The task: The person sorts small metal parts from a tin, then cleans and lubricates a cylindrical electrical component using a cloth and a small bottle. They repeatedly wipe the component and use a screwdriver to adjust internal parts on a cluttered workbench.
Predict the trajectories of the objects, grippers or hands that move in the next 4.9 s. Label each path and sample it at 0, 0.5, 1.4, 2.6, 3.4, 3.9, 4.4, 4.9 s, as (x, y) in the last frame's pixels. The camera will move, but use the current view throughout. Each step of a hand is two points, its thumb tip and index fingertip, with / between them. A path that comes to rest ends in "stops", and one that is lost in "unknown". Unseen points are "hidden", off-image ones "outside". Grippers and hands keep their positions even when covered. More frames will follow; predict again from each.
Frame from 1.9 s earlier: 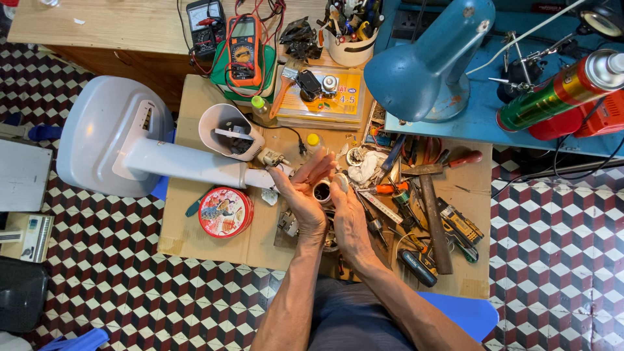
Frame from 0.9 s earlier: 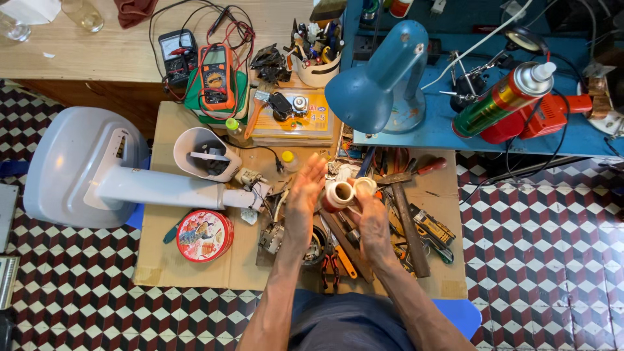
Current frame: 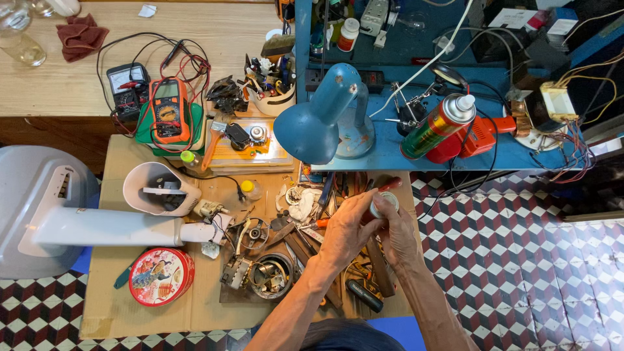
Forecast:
small white bottle with red label: (378, 208) (396, 149) (384, 142) stops
white bottle cap: (386, 203) (409, 144) (390, 133) stops
open round tin of metal parts: (270, 276) (270, 276) (270, 276) (259, 267) (177, 304) (185, 301) (198, 277) (204, 265)
left hand: (378, 226)/(373, 193) (368, 231)/(358, 198) (249, 274)/(244, 259) (219, 296)/(223, 279) (149, 315)/(172, 312) (169, 312)/(180, 303) (183, 288)/(185, 274) (204, 259)/(206, 249)
right hand: (382, 200)/(375, 197) (391, 145)/(404, 143) (289, 271)/(294, 263) (266, 270)/(284, 257) (190, 295)/(195, 280) (196, 295)/(200, 281) (202, 285)/(217, 264) (303, 268)/(310, 259)

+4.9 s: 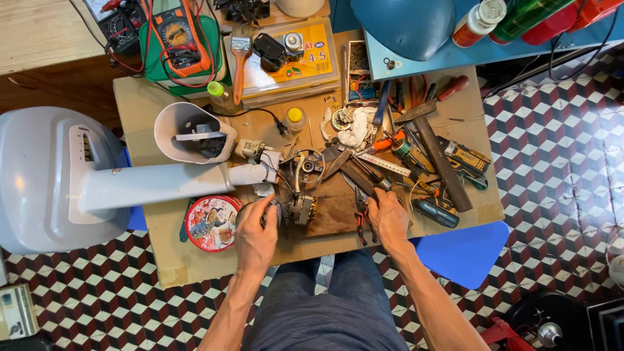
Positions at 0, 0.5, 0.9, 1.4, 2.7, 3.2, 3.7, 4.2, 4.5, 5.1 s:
long white cloth strip: (360, 127) (360, 127) (360, 127) (363, 123) (354, 134) (370, 135) (374, 140) (376, 134) stops
left hand: (272, 207)/(269, 195) (317, 213)/(281, 190) (318, 206)/(283, 186) (316, 197)/(285, 176) (350, 127)/(355, 126) (349, 135)/(354, 134) (355, 164)/(356, 163) (369, 178)/(369, 172) (379, 168)/(374, 158) (375, 154)/(374, 164)
right hand: (370, 200)/(375, 189) (367, 190)/(374, 184) (389, 175)/(393, 169) (355, 138)/(354, 139) (366, 130)/(361, 131) (379, 155)/(379, 150) (384, 163)/(379, 165) (394, 162)/(393, 160) (395, 165)/(392, 163) (383, 181)/(378, 175)

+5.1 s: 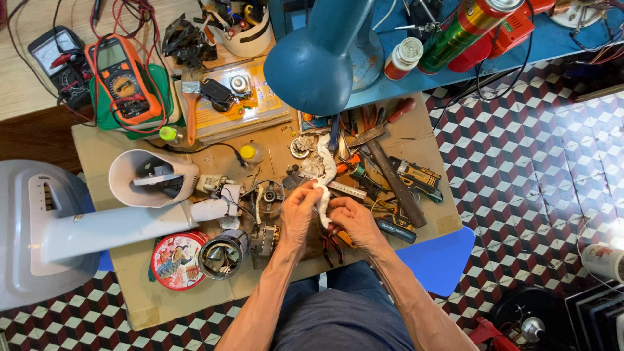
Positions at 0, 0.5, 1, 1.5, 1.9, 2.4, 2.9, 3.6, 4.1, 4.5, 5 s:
small white cloth scrap: (324, 205) (298, 207) (294, 211) (303, 218) (299, 228) (284, 222) (276, 215) (283, 223) (287, 236) (291, 226) (300, 234)
metal tweezers: hidden hidden (379, 148) (351, 223) (332, 222) (314, 228) (302, 220) (307, 211) (319, 195) (318, 217) (310, 222)
left hand: (317, 190)/(319, 199) (291, 202)/(296, 206) (289, 208)/(291, 208) (299, 216)/(297, 200) (294, 228)/(292, 209) (275, 227)/(276, 211) (271, 220)/(266, 196) (276, 233)/(274, 210) (276, 234)/(277, 214) (286, 226)/(280, 204) (300, 243)/(300, 228)
right hand: (332, 212)/(329, 206) (366, 159)/(365, 159) (382, 143)/(383, 148) (338, 218)/(332, 217) (318, 233)/(317, 222) (296, 241)/(301, 223) (290, 233)/(291, 232) (296, 226)/(295, 227) (310, 203)/(313, 206) (307, 226)/(311, 218) (306, 236)/(303, 231)

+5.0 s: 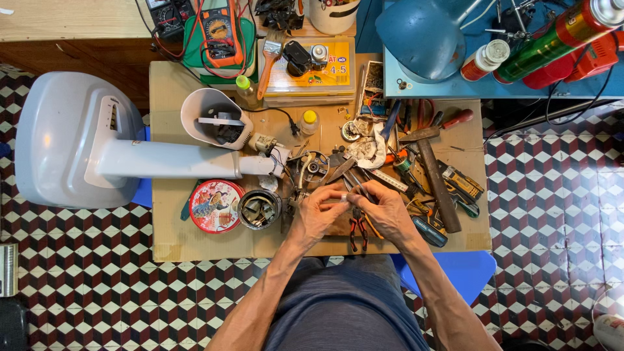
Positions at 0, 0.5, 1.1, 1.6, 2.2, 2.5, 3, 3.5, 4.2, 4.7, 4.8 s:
fan motor stator with copper windings: (292, 209) (292, 209) (292, 209) (292, 209) (297, 204) (302, 201) (302, 207) (301, 195) stops
small white cloth scrap: (345, 197) (331, 184) (330, 189) (331, 196) (351, 199) (363, 201) (364, 193) (347, 187) hidden hidden hidden
metal tweezers: (359, 187) (342, 195) (342, 199) (342, 207) (367, 209) (380, 210) (382, 202) (368, 195) hidden hidden hidden
left hand: (344, 206)/(345, 193) (323, 186)/(329, 183) (325, 188)/(328, 185) (328, 194)/(336, 194) (310, 208)/(275, 193) (314, 207)/(289, 194) (310, 204)/(296, 198) (282, 187)/(297, 186) (287, 188)/(296, 188) stops
right hand: (352, 198)/(348, 195) (346, 210)/(344, 195) (347, 212)/(345, 204) (351, 217)/(350, 215) (376, 219)/(375, 217) (392, 218)/(390, 217) (395, 210)/(391, 208) (379, 200)/(375, 201) (318, 199)/(324, 202) stops

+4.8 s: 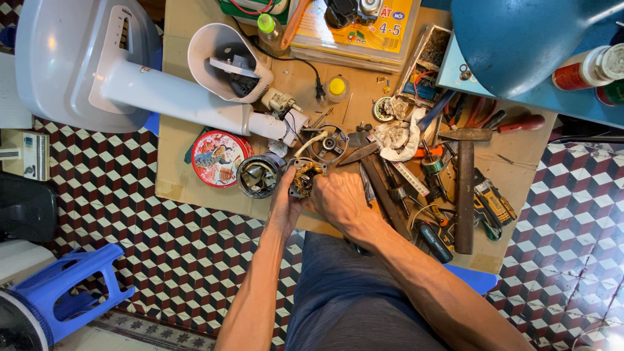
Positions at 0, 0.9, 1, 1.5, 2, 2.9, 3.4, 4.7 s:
left hand: (290, 169)/(303, 167) (303, 170)/(302, 170) (303, 171)/(302, 169) (307, 172)/(302, 172) (310, 173)/(304, 171) (305, 171)/(295, 171) (305, 172)/(292, 169) (295, 168)/(300, 169)
right hand: (318, 187)/(326, 191) (327, 191)/(328, 184) (326, 185)/(327, 182) (325, 195)/(328, 188) (328, 186)/(326, 197) (321, 187)/(324, 188) (318, 183)/(320, 185) (364, 192)/(362, 198)

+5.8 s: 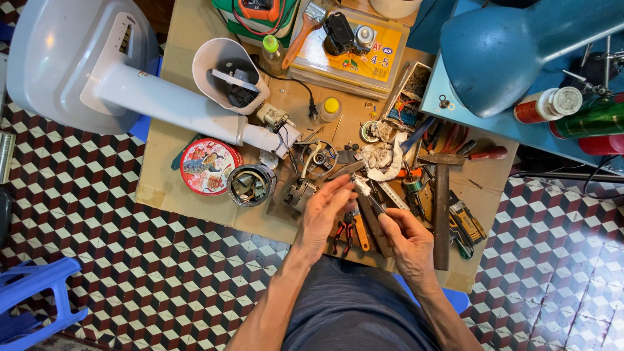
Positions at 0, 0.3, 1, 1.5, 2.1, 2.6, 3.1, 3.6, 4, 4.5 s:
long white cloth strip: (393, 161) (393, 161) (393, 161) (393, 161) (399, 168) (410, 168) (404, 170) (395, 210) (393, 197) (402, 199)
small white cloth scrap: (361, 184) (369, 185) (362, 203) (368, 201) (361, 142) hidden hidden hidden hidden hidden
metal tweezers: (375, 204) (378, 208) (400, 197) (386, 190) (416, 194) (433, 180) (415, 199) (442, 186) (455, 183) (430, 180)
left hand: (344, 194)/(347, 179) (361, 188)/(370, 175) (361, 193)/(360, 194) (361, 200)/(363, 201) (360, 143)/(361, 138) (377, 121)/(373, 108) (402, 170)/(406, 180) (393, 219)/(393, 214) (360, 209)/(364, 215) (268, 234)/(275, 234)
right hand: (382, 219)/(380, 214) (390, 221)/(381, 223) (381, 214)/(381, 207) (373, 205)/(371, 205) (401, 200)/(398, 203) (418, 181)/(428, 186) (410, 199)/(415, 191) (419, 194)/(409, 196) (424, 184)/(422, 187) (406, 190)/(406, 199)

